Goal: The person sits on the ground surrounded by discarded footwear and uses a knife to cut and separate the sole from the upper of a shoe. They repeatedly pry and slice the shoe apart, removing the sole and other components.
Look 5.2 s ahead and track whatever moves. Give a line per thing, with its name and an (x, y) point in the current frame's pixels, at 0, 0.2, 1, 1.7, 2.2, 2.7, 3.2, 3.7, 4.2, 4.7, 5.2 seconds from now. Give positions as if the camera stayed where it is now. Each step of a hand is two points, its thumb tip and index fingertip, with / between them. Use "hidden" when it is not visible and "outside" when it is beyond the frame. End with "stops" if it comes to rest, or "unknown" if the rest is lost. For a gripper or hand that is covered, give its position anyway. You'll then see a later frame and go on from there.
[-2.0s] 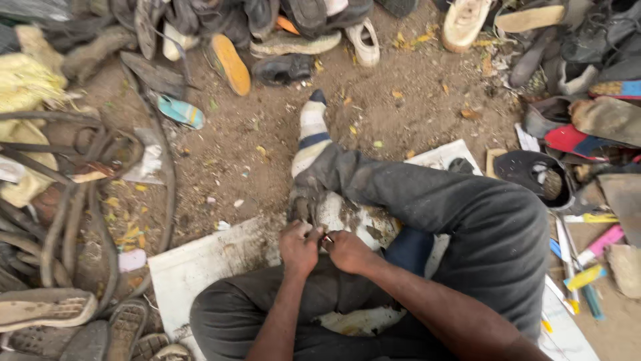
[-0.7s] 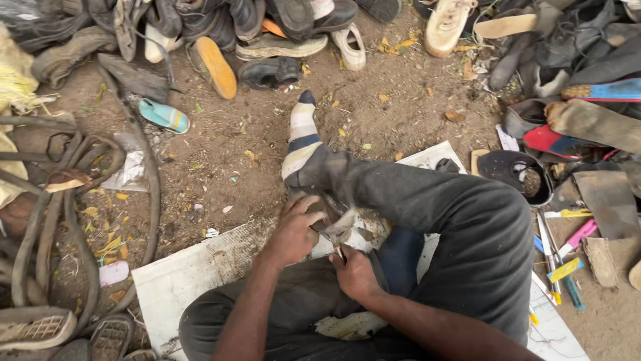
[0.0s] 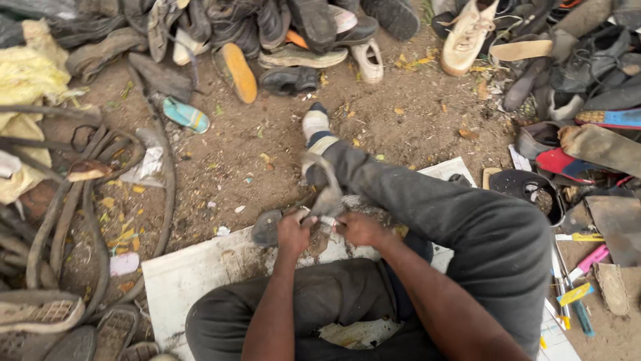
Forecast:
knife: (329, 221) (322, 221) (311, 236) (306, 250) (313, 224) (318, 246) (299, 296) (310, 290) (322, 283) (335, 242) (325, 231)
worn grey shoe with brown sole: (306, 209) (298, 207) (283, 215) (281, 217) (288, 209) (290, 209) (303, 223) (303, 223) (302, 221) (302, 219) (103, 264)
grey shoe upper: hidden hidden hidden hidden hidden hidden (255, 208) (259, 208) (254, 176) hidden hidden
left hand: (315, 221)/(310, 216) (309, 215)/(302, 211) (294, 213)/(291, 213) (282, 212)/(278, 211) (309, 227)/(305, 222) (308, 226)/(306, 228) (287, 215)/(280, 215) (271, 228)/(263, 230) (322, 213)/(299, 189) (296, 227)/(297, 234) (187, 240)/(188, 230)
right hand: (334, 227)/(339, 229) (330, 231)/(333, 231) (315, 241)/(321, 239) (316, 263)/(318, 259) (317, 235)/(319, 233) (319, 256)/(324, 259) (310, 302)/(315, 295) (307, 265)/(304, 256) (322, 288)/(327, 288) (349, 261)/(351, 256) (338, 247)/(334, 229)

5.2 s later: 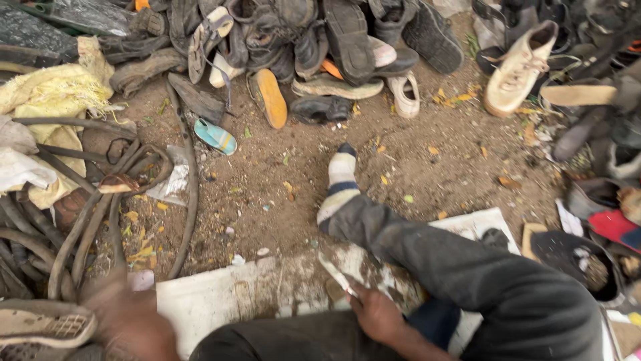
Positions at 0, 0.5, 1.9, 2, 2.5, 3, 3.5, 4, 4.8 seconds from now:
knife: (338, 276) (335, 298) (336, 271) (336, 280) (334, 280) (333, 281) (336, 284) (332, 286) (326, 290)
laced shoe with yellow sole: (269, 97) (257, 93) (291, 258) (290, 262) (294, 268) (297, 264) (296, 263) (303, 263) (310, 263)
left hand: (193, 272)/(196, 260) (270, 120)/(258, 121) (307, 254)/(288, 248) (307, 264)/(295, 258) (304, 274)/(303, 267) (303, 280)/(305, 276) (309, 277)/(305, 269) (303, 264)/(299, 258) (313, 275)/(308, 266)
right hand: (350, 296)/(348, 275) (352, 299)/(350, 278) (350, 304)/(353, 276) (350, 308)/(349, 290) (337, 299)/(339, 295) (345, 312)/(340, 283) (341, 317)/(337, 295) (336, 300)/(337, 295) (324, 299)/(326, 288)

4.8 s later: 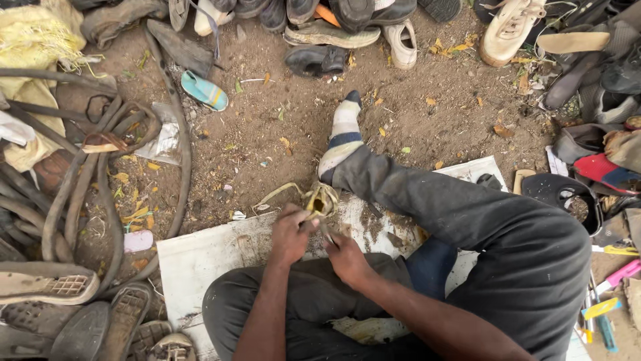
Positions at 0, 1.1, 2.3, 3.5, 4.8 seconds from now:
knife: (329, 237) (331, 254) (350, 243) (345, 223) (345, 230)
laced shoe with yellow sole: (317, 206) (326, 211) (338, 212) (320, 205) (312, 193)
left hand: (316, 223)/(310, 216) (324, 230)/(327, 217) (322, 216)/(330, 215) (325, 196)/(322, 197) (336, 190)/(304, 180)
right hand: (327, 244)/(328, 236) (328, 253)/(326, 241) (350, 255)/(348, 255) (348, 234)/(349, 220) (352, 237)/(356, 229)

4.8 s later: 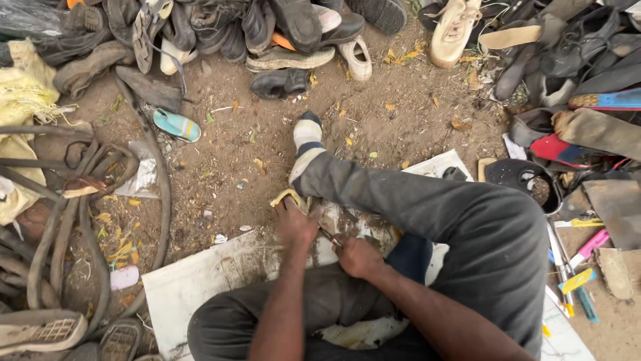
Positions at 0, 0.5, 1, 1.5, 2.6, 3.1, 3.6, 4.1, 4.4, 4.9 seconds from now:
knife: (330, 238) (324, 252) (324, 254) (326, 263) (310, 229) (319, 231) (329, 234) (329, 237) (337, 246) (331, 226)
laced shoe with yellow sole: (295, 206) (292, 213) (300, 217) (310, 215) (314, 217) (315, 226) (315, 226) (315, 226) (305, 205) (120, 281)
beige shoe upper with yellow lining: hidden hidden hidden hidden (282, 239) (292, 304) (299, 210) (259, 180) hidden hidden
left hand: (316, 199)/(285, 193) (298, 217)/(293, 210) (301, 218)/(297, 208) (291, 215)/(294, 210) (293, 252)/(290, 243) (292, 311)/(282, 288) (305, 221)/(286, 211) (294, 201)/(293, 198) (323, 190)/(307, 183) (210, 270)/(217, 267)
right hand: (337, 243)/(341, 236) (334, 264)/(333, 257) (326, 272)/(327, 265) (319, 271)/(324, 264) (330, 254)/(312, 228) (369, 295)/(351, 274) (338, 246)/(333, 229) (347, 258)/(341, 237) (348, 256)/(346, 247) (346, 244)/(347, 238)

